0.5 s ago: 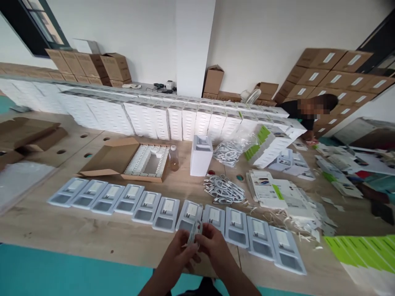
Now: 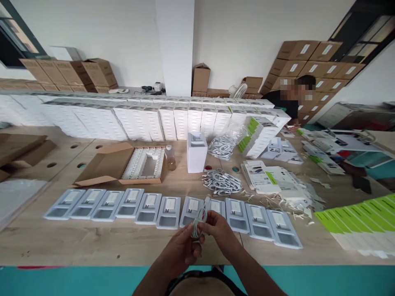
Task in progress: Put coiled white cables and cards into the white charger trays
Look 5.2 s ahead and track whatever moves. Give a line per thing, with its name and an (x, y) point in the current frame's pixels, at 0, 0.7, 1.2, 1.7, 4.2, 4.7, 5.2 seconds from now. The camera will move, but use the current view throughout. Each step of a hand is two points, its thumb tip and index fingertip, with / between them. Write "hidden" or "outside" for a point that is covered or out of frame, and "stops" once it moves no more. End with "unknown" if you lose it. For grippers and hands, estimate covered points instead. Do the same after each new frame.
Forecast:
left hand: (194, 223)/(200, 230) (191, 219)/(191, 234) (194, 220)/(199, 231) (192, 218)/(194, 223) unknown
right hand: (199, 224)/(199, 222) (212, 221)/(211, 226) (200, 219)/(200, 223) (203, 218)/(205, 208) unknown

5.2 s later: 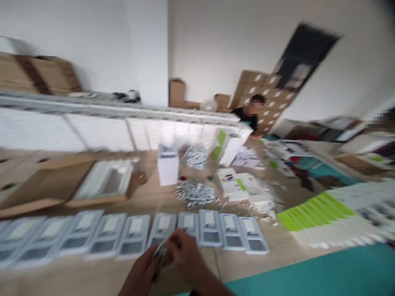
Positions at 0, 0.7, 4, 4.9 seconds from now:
coiled white cable: (160, 253) (161, 250) (193, 247) outside
left hand: (165, 255)/(169, 259) (165, 247)/(168, 247) (200, 245)/(193, 246) outside
right hand: (168, 247)/(168, 249) (168, 239)/(168, 236) (206, 248)/(205, 247) outside

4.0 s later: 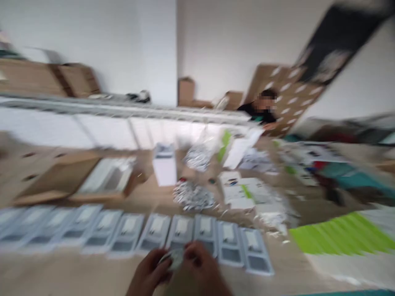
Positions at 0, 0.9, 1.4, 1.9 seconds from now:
coiled white cable: (171, 260) outside outside outside
left hand: (178, 260)/(173, 258) outside outside outside
right hand: (185, 264)/(186, 261) outside outside outside

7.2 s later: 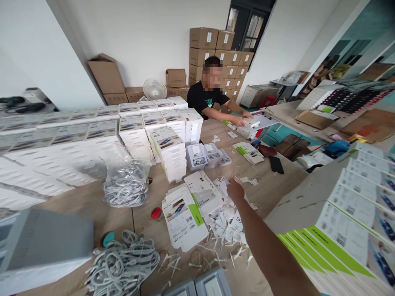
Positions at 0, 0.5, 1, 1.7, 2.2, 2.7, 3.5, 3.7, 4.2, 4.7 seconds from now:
right hand: (230, 185)/(229, 184) (223, 185)/(226, 184) outside unknown

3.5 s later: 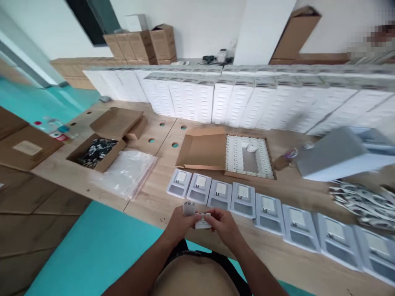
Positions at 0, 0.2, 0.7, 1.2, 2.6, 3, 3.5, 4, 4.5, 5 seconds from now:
stack of white cards: (189, 210) (176, 198) (160, 191) (154, 184) (159, 187) (166, 189) (166, 188) (167, 189) (162, 191) (168, 188)
white printed card: (203, 221) (185, 212) (161, 204) (176, 186) stops
white printed card: hidden hidden hidden hidden (163, 200) (170, 201) (196, 194) stops
left hand: (202, 215)/(198, 217) (184, 204)/(181, 208) (164, 198)/(161, 199) (158, 182)/(160, 184) (164, 196)/(164, 194) (170, 195)/(168, 196) (170, 186)/(173, 188) unknown
right hand: (204, 216)/(203, 218) (185, 205)/(188, 210) (165, 198)/(167, 204) (177, 187)/(177, 186) (168, 195)/(168, 201) (176, 197)/(177, 201) (199, 195)/(201, 195) (170, 191)/(174, 194) (175, 199)/(171, 190) (173, 195)/(173, 201)

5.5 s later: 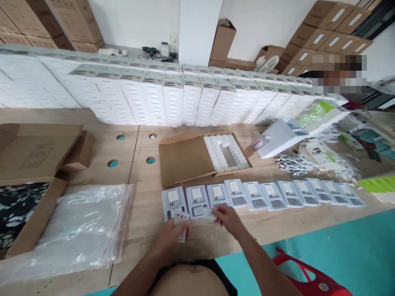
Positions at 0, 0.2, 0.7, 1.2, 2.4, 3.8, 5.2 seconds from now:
stack of white cards: (181, 225) (178, 225) (175, 224) (186, 228) (198, 226) (259, 225) (267, 219)
white printed card: (210, 215) (219, 207) (217, 207) (220, 208) stops
white printed card: hidden hidden hidden (199, 229) (209, 241) (240, 203) (240, 203)
left hand: (189, 222)/(190, 227) (184, 219)/(187, 220) (184, 218)/(183, 217) (197, 231)/(198, 229) (209, 233)/(207, 231) (267, 222)/(261, 217) (268, 212)/(269, 211)
right hand: (212, 212)/(212, 216) (224, 204)/(225, 207) (216, 208)/(218, 212) (202, 230)/(203, 227) (213, 235)/(215, 241) (269, 220)/(267, 221) (266, 201)/(265, 200)

